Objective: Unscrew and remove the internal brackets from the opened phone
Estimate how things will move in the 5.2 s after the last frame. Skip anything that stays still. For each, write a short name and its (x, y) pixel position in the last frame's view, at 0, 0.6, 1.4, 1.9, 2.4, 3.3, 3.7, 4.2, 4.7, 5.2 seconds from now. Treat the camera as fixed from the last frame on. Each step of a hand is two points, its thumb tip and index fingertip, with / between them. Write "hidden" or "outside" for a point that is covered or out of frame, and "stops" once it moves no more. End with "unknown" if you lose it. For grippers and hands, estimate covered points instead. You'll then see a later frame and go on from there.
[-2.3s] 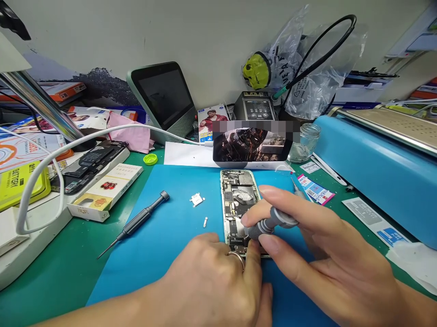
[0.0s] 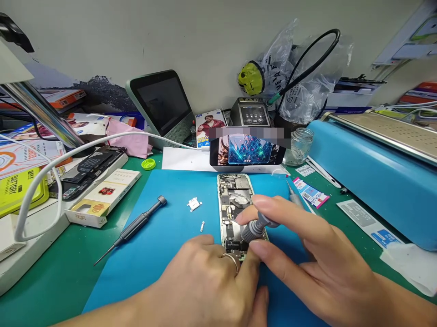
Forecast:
silver precision screwdriver: (257, 227) (327, 178) (273, 206) (261, 186) stops
square metal cover plate: (194, 203) (194, 203) (194, 203) (194, 203) (194, 203) (196, 202) (198, 209) (208, 218) (220, 228) (234, 241)
left hand: (251, 269)/(248, 282) (261, 287)/(263, 258) (179, 212)/(173, 225) (196, 231)/(201, 221) (197, 229)/(204, 228) (196, 204)/(192, 198) (196, 206)/(211, 200) (232, 272)/(280, 288) (225, 263)/(265, 275) (226, 245)/(246, 235)
right hand: (259, 238)/(250, 199) (295, 188)/(363, 117) (276, 201)/(263, 212) (275, 194)/(262, 202) (273, 194)/(259, 199) (274, 191)/(259, 197) (271, 192)/(255, 194) (234, 271)/(230, 255) (238, 259)/(230, 258) (244, 239)/(239, 249)

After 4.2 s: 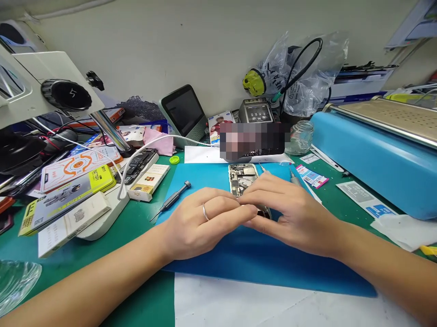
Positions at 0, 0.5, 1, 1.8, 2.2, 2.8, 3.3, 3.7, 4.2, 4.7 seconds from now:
square metal cover plate: (222, 191) (230, 195) (240, 200) (240, 197) (237, 198) (236, 202) stops
left hand: (237, 214)/(261, 212) (233, 211)/(255, 209) (234, 204)/(246, 195) (237, 204)/(238, 193) (237, 200)/(240, 194) (236, 206)/(237, 196) (223, 197)/(227, 204) (222, 196)/(225, 206) (224, 198)/(227, 207) (225, 201)/(231, 208)
right hand: (239, 217)/(237, 211) (242, 211)/(237, 212) (246, 200)/(243, 207) (246, 194)/(238, 192) (242, 202)/(231, 197) (243, 203)/(238, 208) (240, 202)/(234, 207) (240, 201)/(233, 206) (242, 202)/(235, 207) (246, 205)/(236, 206)

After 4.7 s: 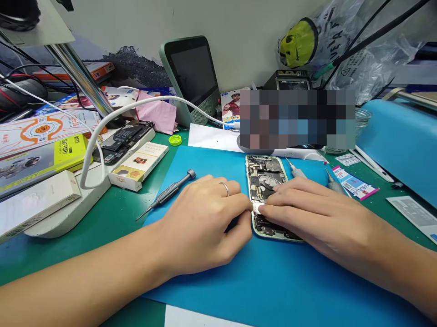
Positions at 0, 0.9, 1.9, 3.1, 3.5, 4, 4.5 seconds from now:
left hand: (247, 208)/(250, 215) (246, 206)/(248, 214) (245, 205)/(248, 213) (247, 208)/(251, 215) (249, 218)/(250, 225) (244, 221)/(255, 222) (248, 219)/(253, 221)
right hand: (277, 218)/(259, 215) (274, 214)/(257, 215) (277, 214)/(258, 215) (276, 211)/(256, 216) (278, 214)/(259, 217) (287, 202)/(276, 208) (306, 178)/(295, 178)

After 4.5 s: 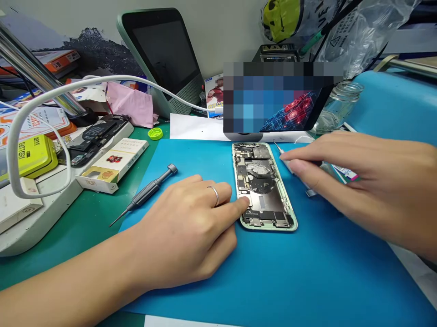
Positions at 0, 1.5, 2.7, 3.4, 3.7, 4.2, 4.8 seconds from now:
silver precision screwdriver: (298, 174) (319, 182) hidden hidden (169, 171) (171, 193) (142, 234)
dark gray precision screwdriver: (146, 193) (146, 193) (146, 193) (146, 193) (146, 193) (146, 193) (151, 184)
left hand: (233, 211)/(241, 212) (255, 293)/(274, 304) (278, 286)/(306, 283) (200, 168)/(206, 163) (186, 166)/(190, 167) (157, 206)/(160, 206) (143, 198)/(135, 185)
right hand: (294, 160)/(283, 162) (299, 154)/(291, 166) (305, 241)/(268, 230) (338, 132)/(308, 137) (323, 130)/(300, 144) (310, 139)/(291, 143) (307, 146)/(286, 145)

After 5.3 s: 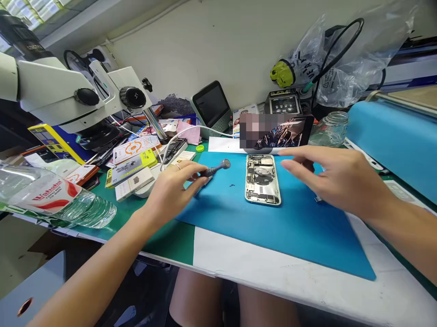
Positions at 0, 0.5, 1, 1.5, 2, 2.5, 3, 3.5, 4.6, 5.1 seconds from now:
silver precision screwdriver: (201, 187) (201, 187) (201, 187) (201, 187) (201, 187) (231, 192) (209, 183) (201, 186) hidden hidden
silver precision screwdriver: (318, 196) (318, 196) (318, 196) (318, 196) (318, 196) (318, 196) (294, 177) (291, 173) (290, 177) (291, 176)
dark gray precision screwdriver: (212, 171) (239, 187) (226, 183) (207, 185) (201, 184) (196, 184) stops
left hand: (205, 175)/(207, 170) (231, 188)/(237, 184) (218, 183)/(224, 179) (204, 189)/(201, 191) (219, 192)/(215, 178) (232, 211)/(229, 211) (204, 196)/(208, 199) (200, 187)/(200, 184) (224, 191)/(224, 194) (247, 180)/(244, 187)
right hand: (284, 159)/(275, 156) (284, 162)/(273, 164) (295, 157)/(292, 166) (288, 175)/(296, 175) (291, 173)/(295, 175) (296, 164)/(290, 170) (287, 158)/(277, 161) (289, 174)/(280, 164) (276, 180)/(272, 177) (279, 178)/(272, 173)

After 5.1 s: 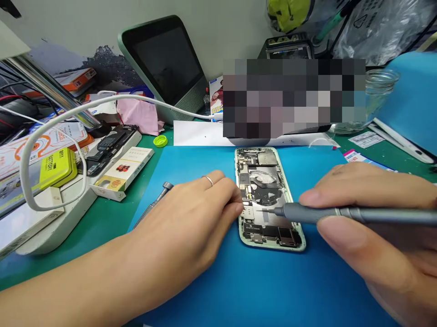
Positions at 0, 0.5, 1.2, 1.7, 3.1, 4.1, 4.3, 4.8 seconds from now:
silver precision screwdriver: (355, 215) outside (289, 238) (292, 242) (270, 232) (297, 223) (294, 223) (298, 221)
small narrow metal bracket: hidden hidden (259, 204) (255, 214) (250, 214) (244, 202) stops
left hand: (239, 202)/(235, 216) (246, 192)/(247, 207) (255, 203)/(248, 219) (244, 209)/(253, 217) (243, 206)/(242, 205) stops
right hand: (320, 215)/(301, 203) (323, 208)/(312, 216) (277, 206)/(265, 216) (276, 205)/(270, 226) (268, 213)/(263, 231) (289, 208)/(261, 210) (281, 207)/(255, 212) (286, 207)/(258, 206)

